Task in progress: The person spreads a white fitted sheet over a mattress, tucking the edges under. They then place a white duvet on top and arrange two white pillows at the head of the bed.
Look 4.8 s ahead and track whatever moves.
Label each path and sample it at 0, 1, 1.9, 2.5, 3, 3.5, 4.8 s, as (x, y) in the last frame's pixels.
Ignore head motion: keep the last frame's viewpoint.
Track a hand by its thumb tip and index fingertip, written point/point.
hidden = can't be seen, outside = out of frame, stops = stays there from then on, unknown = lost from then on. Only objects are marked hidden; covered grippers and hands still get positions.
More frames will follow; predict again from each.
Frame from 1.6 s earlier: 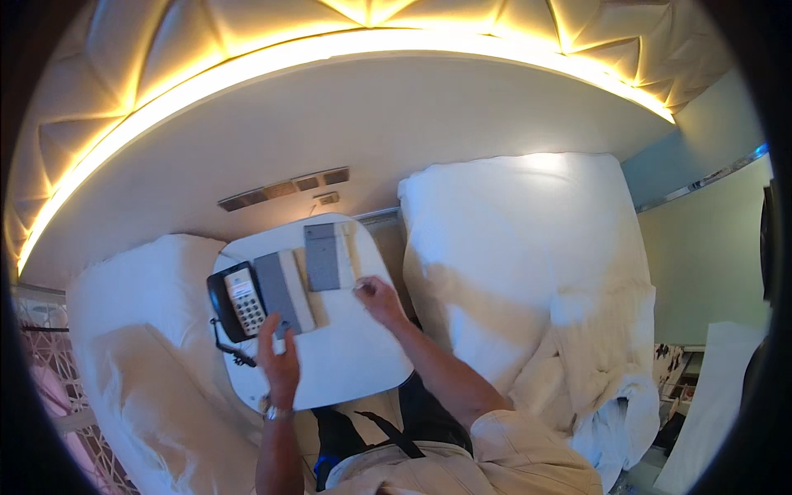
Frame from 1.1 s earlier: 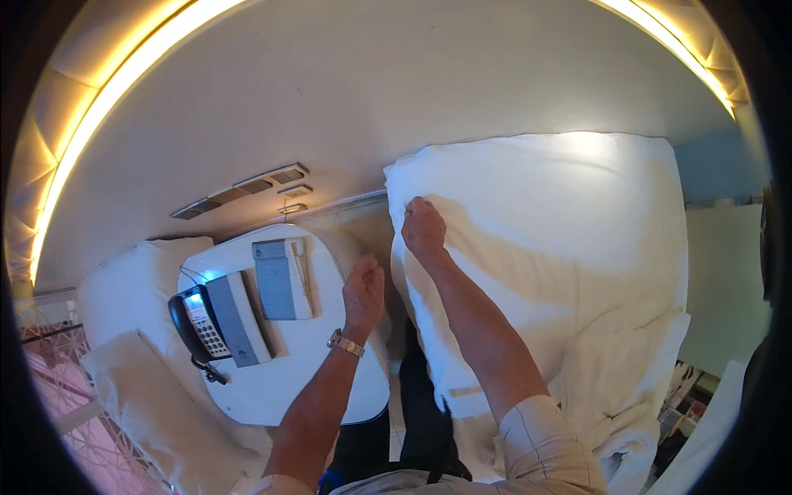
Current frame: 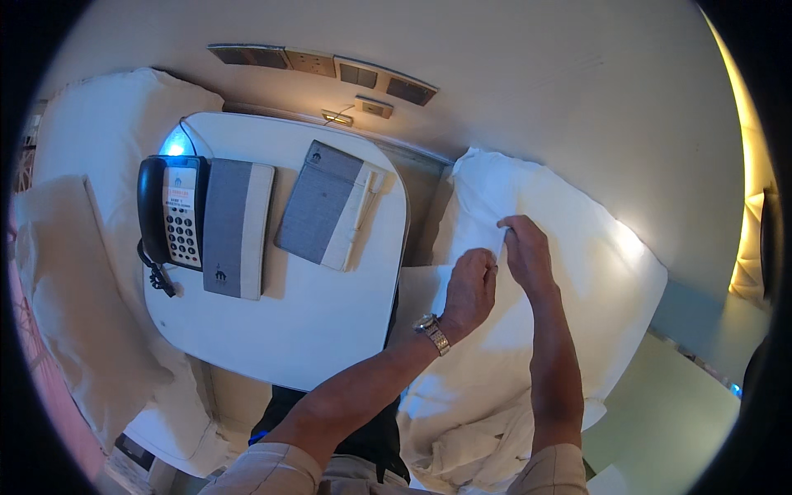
white bed sheet: (544, 309) (548, 322) (529, 322) (553, 334) (565, 313) (559, 308) (507, 385)
left hand: (495, 265)/(491, 260) (454, 264)/(455, 271) (443, 354)/(434, 323) (456, 284)/(457, 261) (467, 153)/(474, 142) (442, 142)/(435, 140) (415, 370)/(435, 366)
right hand: (511, 231)/(504, 225) (485, 193)/(483, 194) (429, 253)/(438, 235) (490, 222)/(502, 206) (508, 209)/(521, 201) (513, 218)/(530, 206) (402, 386)/(434, 381)

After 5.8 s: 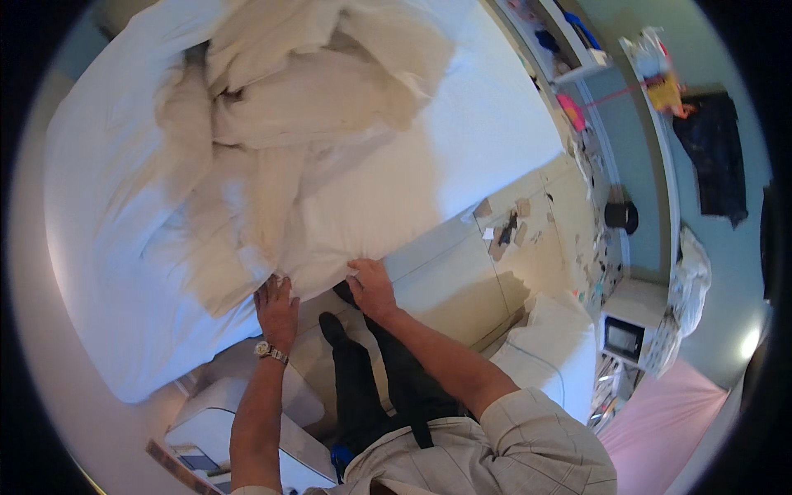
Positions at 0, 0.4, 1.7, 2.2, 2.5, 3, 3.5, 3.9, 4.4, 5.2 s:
white bed sheet: (334, 198) (372, 189) (374, 212) (352, 215) (387, 175) (436, 127) (441, 132) (472, 128) (459, 146) (545, 116)
left hand: (296, 301)/(286, 279) (356, 309)/(355, 290) (357, 318)/(364, 312) (361, 331)/(362, 333) (416, 288)/(403, 286) (466, 245)/(460, 248) (478, 232)/(471, 236) (497, 222)/(496, 224) (490, 239)/(480, 251) (572, 181)/(564, 181)
right hand: (354, 279)/(354, 262) (366, 272)/(370, 265) (443, 298)/(435, 295) (447, 302)/(442, 302) (466, 270)/(464, 271) (502, 201)/(491, 205) (496, 188)/(483, 188) (528, 228)/(517, 226) (525, 241)/(517, 243) (568, 209)/(565, 201)

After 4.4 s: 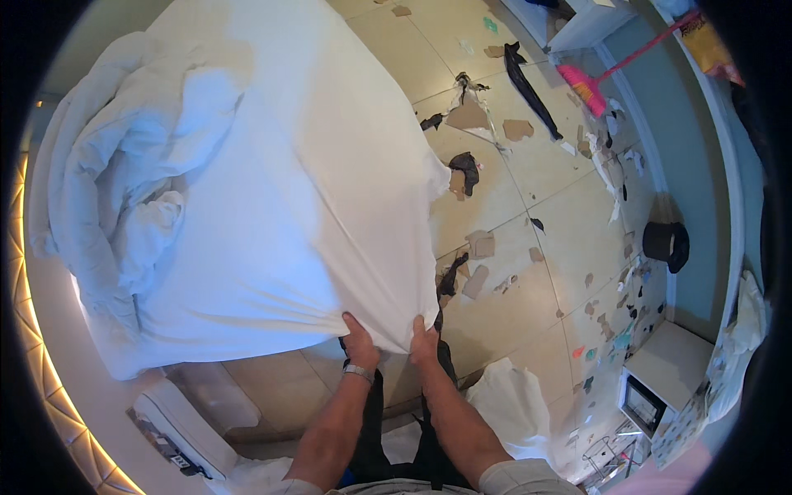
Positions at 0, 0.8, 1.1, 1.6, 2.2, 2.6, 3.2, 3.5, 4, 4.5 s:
white bed sheet: (278, 198) (278, 147) (258, 149) (194, 106) (240, 116) (238, 152) (261, 139) (198, 159) (146, 213) (146, 213)
white duvet: (130, 173) (130, 173) (130, 173) (130, 173) (130, 173) (130, 173) (130, 173) (130, 173) (130, 173) (155, 147)
left hand: (346, 310)/(354, 317) (404, 252)/(395, 250) (270, 240)/(262, 225) (79, 256)/(87, 233) (96, 218)/(117, 197) (59, 234)/(58, 215) (81, 296)/(70, 249) (361, 174)/(335, 137) (93, 258)/(80, 248) (82, 197)/(62, 184)
right hand: (420, 313)/(421, 310) (424, 298)/(431, 278) (298, 243)/(310, 206) (91, 245)/(77, 205) (298, 244)/(303, 215) (371, 197)/(404, 164) (402, 178)/(424, 161) (448, 165)/(434, 160) (144, 189)/(170, 145) (120, 173)/(145, 155)

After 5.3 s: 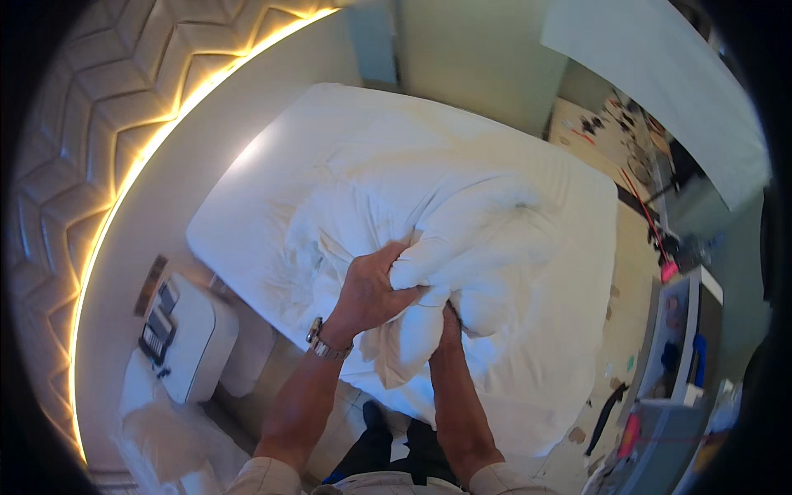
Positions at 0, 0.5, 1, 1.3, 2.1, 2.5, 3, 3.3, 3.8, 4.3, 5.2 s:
white duvet: (439, 254) (214, 271) hidden hidden (255, 457) stops
white pillow with loose cover: hidden hidden (428, 291) (428, 291) (428, 291) (428, 291) (434, 276) (382, 295) (146, 393) outside hidden
left hand: (420, 288)/(418, 256) (121, 457)/(94, 430) unknown
right hand: (439, 293)/(425, 276) (234, 366)/(197, 355) unknown

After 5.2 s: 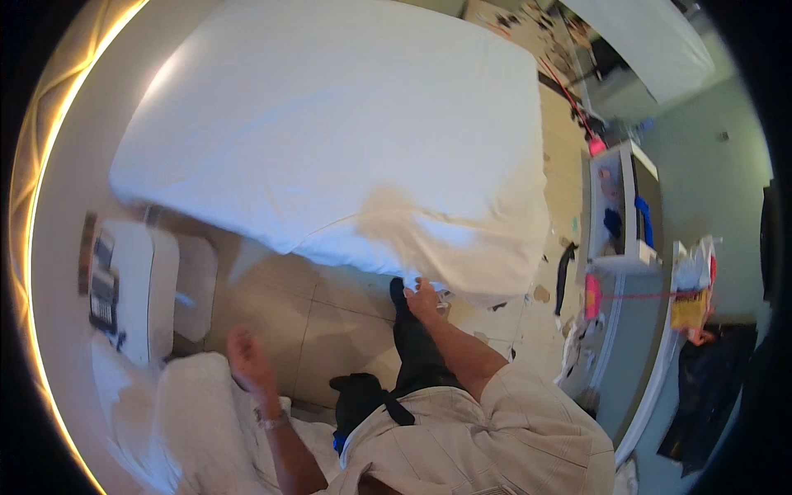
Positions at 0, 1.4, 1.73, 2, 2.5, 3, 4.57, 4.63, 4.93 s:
white bed sheet: (340, 142) (404, 131) (413, 144) (418, 147) (443, 165) (437, 158) (333, 147) stops
left hand: (252, 341)/(238, 329) (374, 301)/(374, 307) (370, 303)/(370, 305) (368, 306)/(367, 307) (355, 303)/(352, 305) (365, 303)/(363, 306) (219, 240)/(227, 246) (214, 239)/(220, 243) (149, 213)/(155, 216)
right hand: (401, 289)/(412, 278) (449, 332)/(450, 332) (445, 331)/(446, 330) (444, 331)/(446, 330) (489, 295)/(484, 302) (490, 328)/(484, 335) (416, 303)/(411, 312) (399, 305)/(400, 311) (347, 247)/(350, 252)

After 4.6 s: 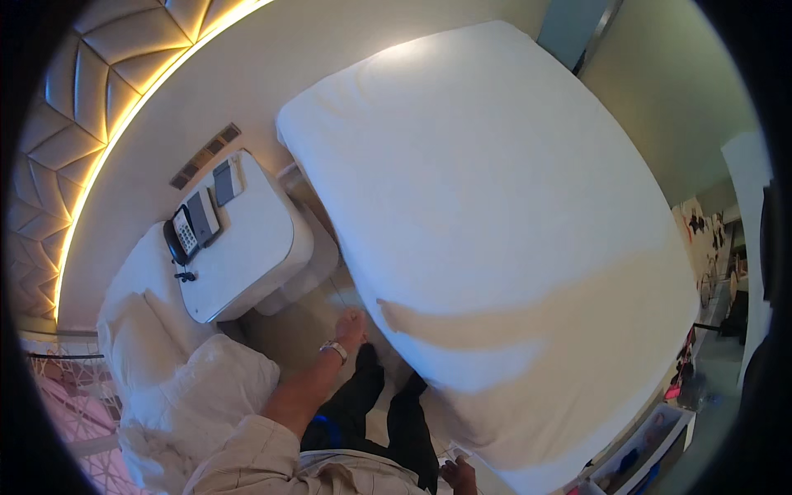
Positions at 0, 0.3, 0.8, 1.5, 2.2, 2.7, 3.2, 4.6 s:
white bed sheet: (489, 235) (489, 235) (489, 235) (392, 132) (379, 126) (376, 121) (394, 135) (431, 146)
left hand: (358, 304)/(360, 310) (304, 213)/(308, 220) (280, 147)/(282, 149) (281, 142)/(284, 145) (290, 137)/(291, 143) (279, 135)/(275, 140) (270, 134)/(266, 140) (349, 166)/(352, 149)
right hand: (455, 456)/(451, 458) (464, 406)/(461, 407) (312, 201)/(318, 193) (296, 162)/(300, 153) (293, 159)/(299, 151) (289, 158)/(293, 141) (289, 170)/(292, 153) (341, 193)/(350, 172)

